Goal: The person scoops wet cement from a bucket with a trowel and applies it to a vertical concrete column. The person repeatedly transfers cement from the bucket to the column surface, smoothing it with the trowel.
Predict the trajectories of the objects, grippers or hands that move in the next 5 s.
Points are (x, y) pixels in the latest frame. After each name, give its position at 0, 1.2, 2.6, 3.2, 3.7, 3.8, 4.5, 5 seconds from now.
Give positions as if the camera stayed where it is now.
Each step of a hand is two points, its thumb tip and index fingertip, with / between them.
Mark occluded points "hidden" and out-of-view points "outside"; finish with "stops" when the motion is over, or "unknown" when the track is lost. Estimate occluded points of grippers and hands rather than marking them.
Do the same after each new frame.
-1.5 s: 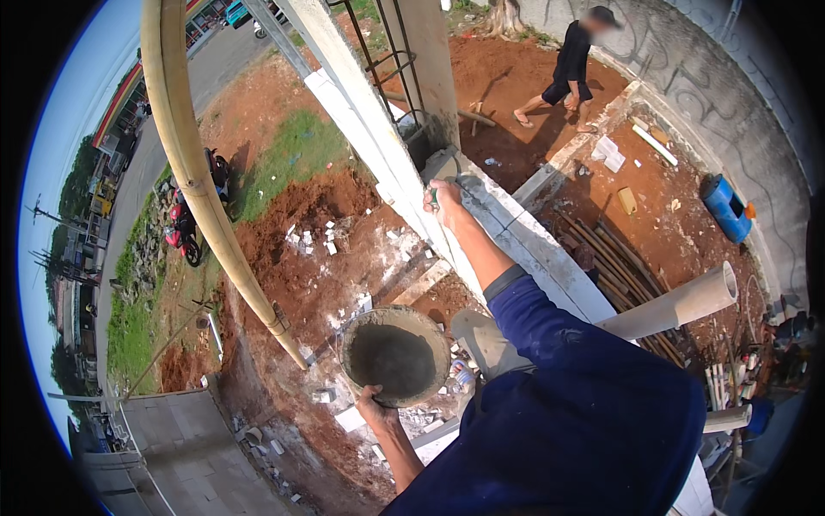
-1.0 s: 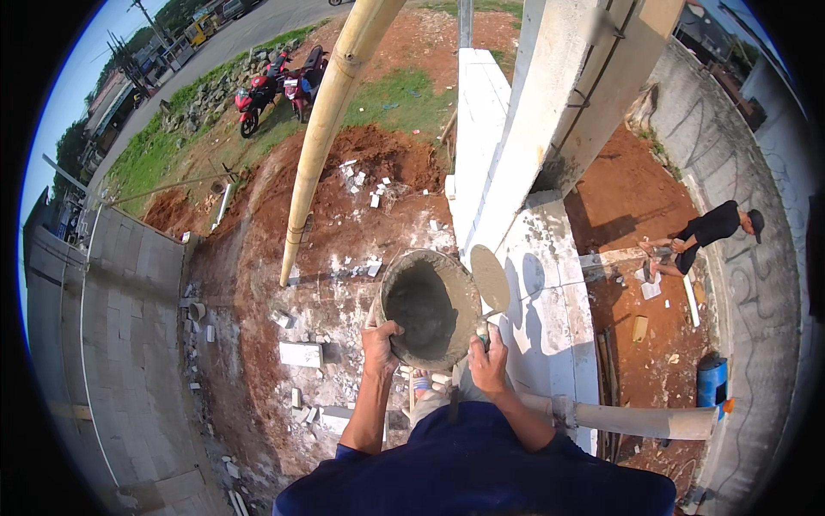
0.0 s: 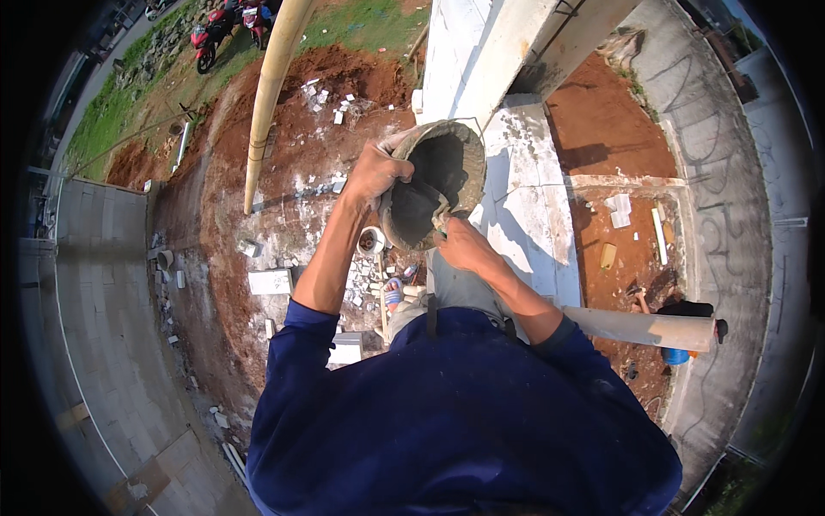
steel trowel with green handle: (423, 209) (557, 79) (409, 194) (395, 226) (490, 193) (528, 163) (568, 104) (565, 196)
cement-coated bucket: (432, 184) (428, 218) (407, 191) (410, 200) (398, 210) (388, 218) (341, 277) (339, 305)
left hand: (410, 172)/(424, 138) (392, 222)/(391, 215) (369, 201)/(368, 158) (384, 173)/(389, 168) (368, 209)/(364, 207) (361, 220)/(356, 216) (319, 289)/(316, 283) (335, 319)/(343, 317)
right hand: (441, 238)/(443, 222) (547, 99)/(547, 104) (437, 216)/(440, 200) (423, 242)/(437, 260) (511, 217)/(511, 222) (542, 191)/(540, 194) (533, 134)/(541, 132) (556, 198)/(574, 203)

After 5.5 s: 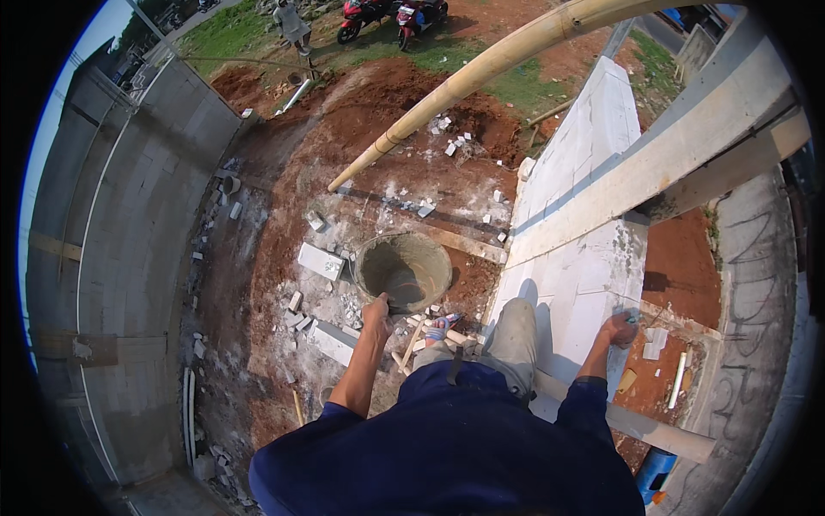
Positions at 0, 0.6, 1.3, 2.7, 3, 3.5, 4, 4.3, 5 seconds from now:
steel trowel with green handle: (632, 317) (636, 316) (636, 317) (593, 371) (580, 440) (529, 438) (529, 435) (533, 440) (558, 466)
cement-coated bucket: (404, 272) (391, 234) (251, 228) (357, 253) stops
left hand: (385, 295)/(390, 294) (364, 280)/(371, 274) (340, 267)/(311, 231) (620, 321)/(629, 296) (623, 317)/(632, 291) (623, 311)/(632, 287) (623, 312)/(631, 286) (623, 316)/(632, 289) (386, 301)/(382, 295)
right hand: (629, 310)/(631, 323) (631, 308)/(631, 321) (631, 308)/(634, 320) (566, 385)/(581, 389) (556, 456)/(574, 463) (551, 452)/(569, 454) (549, 455)/(570, 456) (550, 458)/(575, 454) (581, 465)/(578, 458)

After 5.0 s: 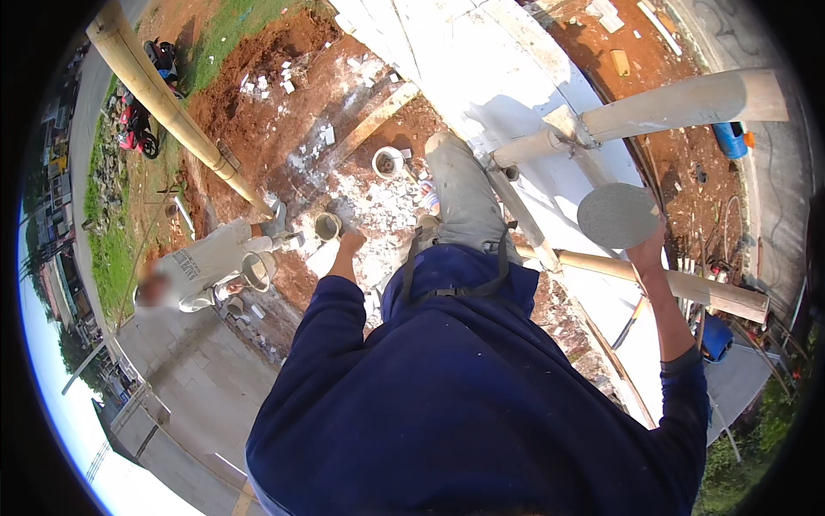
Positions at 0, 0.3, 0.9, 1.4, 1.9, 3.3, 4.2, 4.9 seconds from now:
steel trowel with green handle: (619, 217) (649, 201) (626, 239) (628, 225) (600, 185) (666, 206) (609, 182) (630, 199)
cement-coated bucket: (256, 271) (256, 271) (295, 211) (301, 195) outside outside stops
cement-coated bucket: hidden hidden hidden hidden hidden (277, 222) (387, 150) (469, 59)
left hand: (361, 242)/(356, 242) (291, 225)/(290, 230) (260, 225)/(275, 223) (249, 189)/(266, 191) outside (258, 212)/(277, 236) (308, 123)/(328, 150) (544, 57)/(506, 85)
right hand: (641, 196)/(631, 189) (635, 216)/(639, 197) (632, 231)/(642, 208) (651, 218)/(632, 202) (614, 203)/(622, 186) (641, 217)/(651, 194) (618, 204)/(627, 182) (631, 190)/(632, 181)

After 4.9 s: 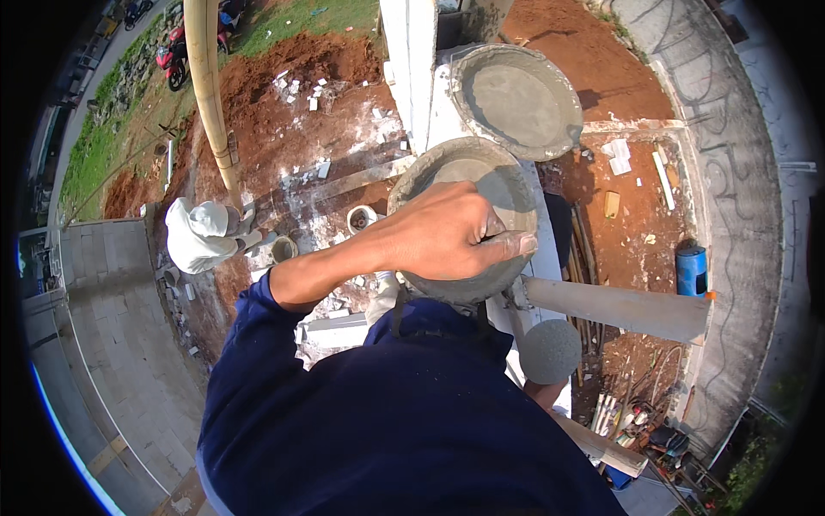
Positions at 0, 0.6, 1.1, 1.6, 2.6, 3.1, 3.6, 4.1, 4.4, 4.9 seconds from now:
steel trowel with green handle: (550, 351) (587, 294) (659, 222) (620, 203) (609, 208) (627, 223) (633, 232) (721, 241) (716, 109) (494, 85)
cement-coated bucket: (517, 102) (517, 102) (517, 102) (517, 102) (486, 100) (488, 84) (489, 91) (488, 91) (485, 99) (489, 98)
cement-coated bucket: (463, 219) (517, 200) (587, 171) (556, 195) (531, 205) (538, 199) stops
left hand: (518, 246)/(480, 250) (536, 256)/(505, 241) (617, 233)/(596, 219) (596, 237)/(577, 228) (447, 64)/(455, 52) (437, 90)/(430, 81) (439, 62)/(446, 51) (445, 110)/(413, 86) (469, 133)/(425, 114) (452, 111)/(437, 84)
right hand: (554, 345)/(559, 337) (592, 280)/(587, 277) (599, 239)/(592, 243) (574, 234)/(574, 239) (565, 232)/(571, 237) (573, 246)/(574, 248) (583, 253)/(580, 257) (686, 250)/(676, 264) (709, 172)/(713, 177) (521, 109)/(530, 108)

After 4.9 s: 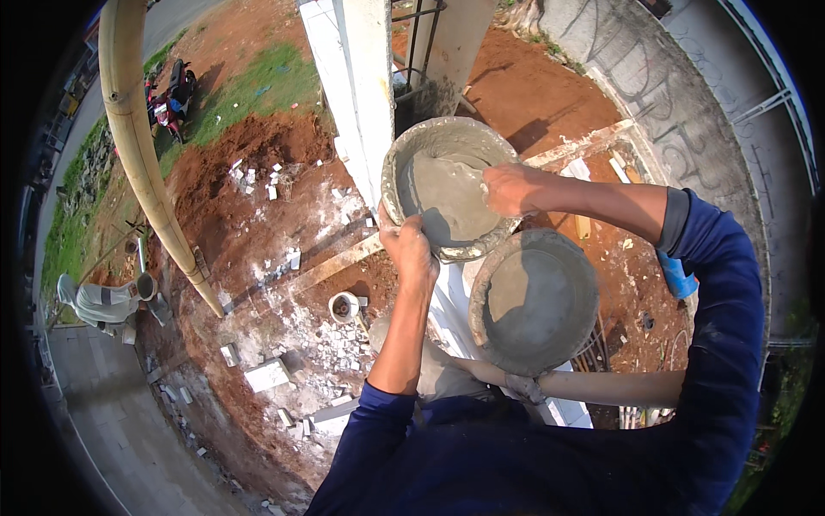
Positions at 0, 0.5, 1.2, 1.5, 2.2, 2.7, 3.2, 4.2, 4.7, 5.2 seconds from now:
steel trowel with green handle: (458, 178) (457, 188) (434, 69) (479, 65) (456, 180) (453, 193) (462, 136) (458, 169) (451, 206) (463, 172)
left hand: (420, 222)/(397, 192) (410, 219)/(392, 192) (417, 218)/(402, 190) (415, 214)/(401, 187) (416, 212)/(400, 187) (413, 217)/(398, 193) (409, 224)/(392, 200) (397, 208)/(388, 201) stops
right hand: (492, 200)/(500, 193) (497, 206)/(505, 213) (464, 100)/(473, 97) (525, 112)/(535, 97) (495, 198)/(493, 181) (504, 215)/(497, 195) (515, 150)/(520, 159) (502, 199)/(496, 187) (495, 220)/(493, 208) (514, 192)/(520, 197)

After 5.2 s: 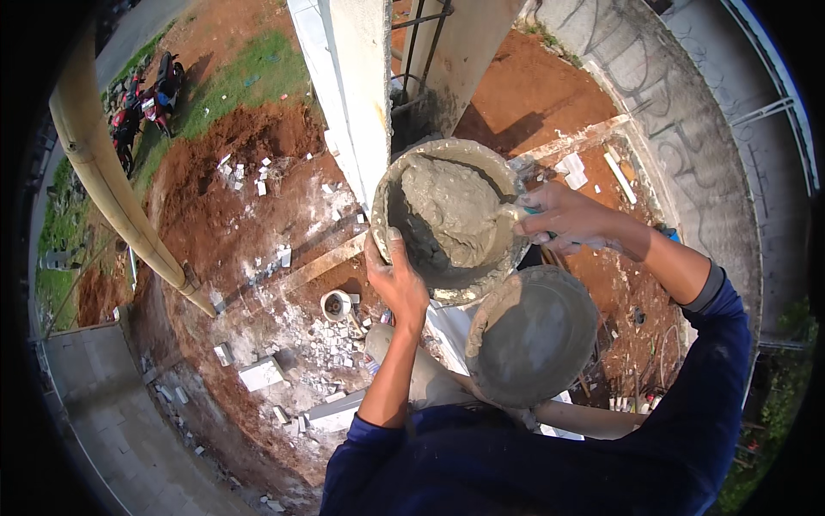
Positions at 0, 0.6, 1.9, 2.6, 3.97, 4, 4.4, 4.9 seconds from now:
steel trowel with green handle: (467, 204) (451, 68) (455, 226) (443, 71) (450, 221) (451, 219) (468, 113) (467, 70)
left hand: (393, 234)/(382, 223) (399, 232)/(390, 221) (394, 228)/(381, 218) (395, 227)/(386, 218) (394, 244)/(377, 236) (394, 244)/(377, 236) (396, 237)/(382, 227) (391, 249)/(370, 237)
right hand: (521, 231)/(527, 234) (490, 130)/(497, 119) (501, 252)/(505, 252) (472, 118)/(483, 107) (508, 250)/(509, 251) (509, 248)/(510, 249) (530, 156)/(537, 159) (532, 144)/(537, 126)

